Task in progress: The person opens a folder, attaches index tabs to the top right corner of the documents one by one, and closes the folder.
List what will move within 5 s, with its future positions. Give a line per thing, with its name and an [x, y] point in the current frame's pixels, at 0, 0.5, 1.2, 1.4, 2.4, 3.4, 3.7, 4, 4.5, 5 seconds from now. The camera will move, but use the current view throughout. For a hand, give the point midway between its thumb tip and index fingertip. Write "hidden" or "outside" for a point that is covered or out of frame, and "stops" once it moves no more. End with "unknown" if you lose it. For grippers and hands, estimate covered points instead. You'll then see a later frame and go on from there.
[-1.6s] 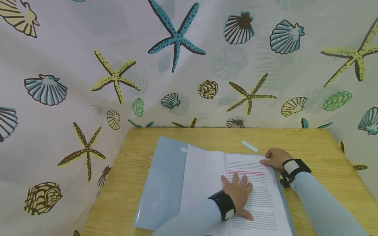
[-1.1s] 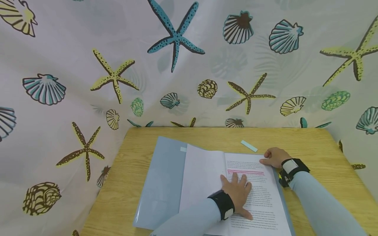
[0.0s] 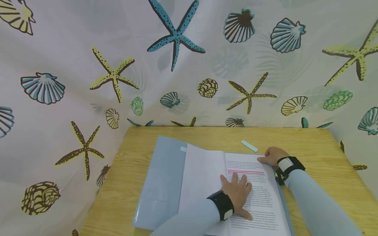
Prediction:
right hand: [260, 158] [260, 160] [262, 158] [262, 156] [261, 155] [262, 156] [262, 155] [263, 155] [271, 153] [264, 171]

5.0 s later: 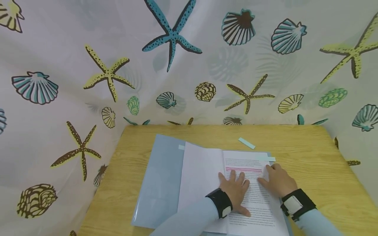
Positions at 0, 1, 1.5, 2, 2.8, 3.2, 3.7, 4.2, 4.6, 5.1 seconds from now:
printed page with pink highlight: [252, 193] [252, 193] [252, 193] [252, 193] [251, 194] [251, 194] [253, 192] [250, 192] [239, 191] [206, 188]
left hand: [247, 193] [198, 180] [184, 186] [184, 187] [184, 187] [184, 187] [183, 184] [182, 182] [184, 182] [180, 172]
right hand: [260, 171] [261, 173] [260, 174] [260, 174] [260, 174] [263, 171] [270, 167] [257, 176] [240, 180] [224, 181]

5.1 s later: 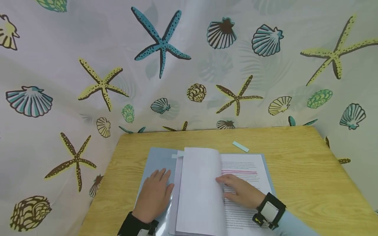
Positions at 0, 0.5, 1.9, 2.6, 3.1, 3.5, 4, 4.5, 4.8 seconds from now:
left hand: [175, 176] [193, 184] [189, 184] [190, 183] [190, 184] [190, 184] [195, 179] [211, 177] [212, 179]

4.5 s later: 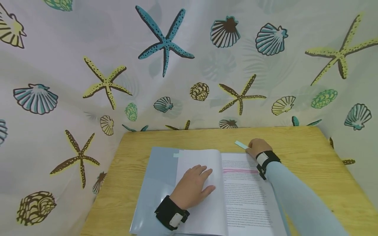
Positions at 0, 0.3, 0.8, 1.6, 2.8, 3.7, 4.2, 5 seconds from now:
light blue index tab pad: [242, 146] [242, 143] [236, 154] [224, 189] [225, 180] [229, 180] [235, 176] [246, 166]
single light blue index tab: hidden hidden hidden hidden hidden hidden [227, 185] [219, 187]
left hand: [213, 176] [214, 177] [214, 174] [220, 185] [221, 176] [227, 187] [223, 190] [215, 189]
right hand: [247, 148] [246, 144] [238, 154] [229, 183] [228, 175] [228, 177] [233, 171] [248, 162]

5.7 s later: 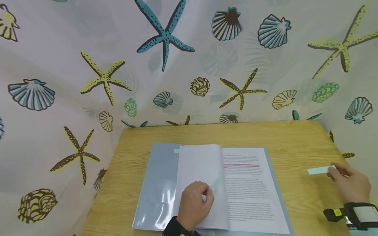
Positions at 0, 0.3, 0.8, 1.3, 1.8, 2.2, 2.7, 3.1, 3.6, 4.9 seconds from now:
light blue index tab pad: [320, 170] [323, 178] [329, 179] stops
single light blue index tab: [216, 182] [216, 183] [216, 183] [217, 183] [217, 184] [223, 182] [234, 178] [234, 175] [230, 173] [259, 151]
left hand: [209, 189] [209, 190] [209, 190] [210, 190] [210, 189] [218, 186] [228, 186] [228, 179] [230, 170] [239, 177]
right hand: [325, 163] [332, 173] [338, 175] [337, 174] unknown

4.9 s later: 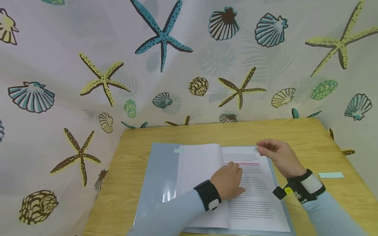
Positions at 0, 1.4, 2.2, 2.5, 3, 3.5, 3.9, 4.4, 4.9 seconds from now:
left hand: [239, 176] [233, 188] [233, 188] unknown

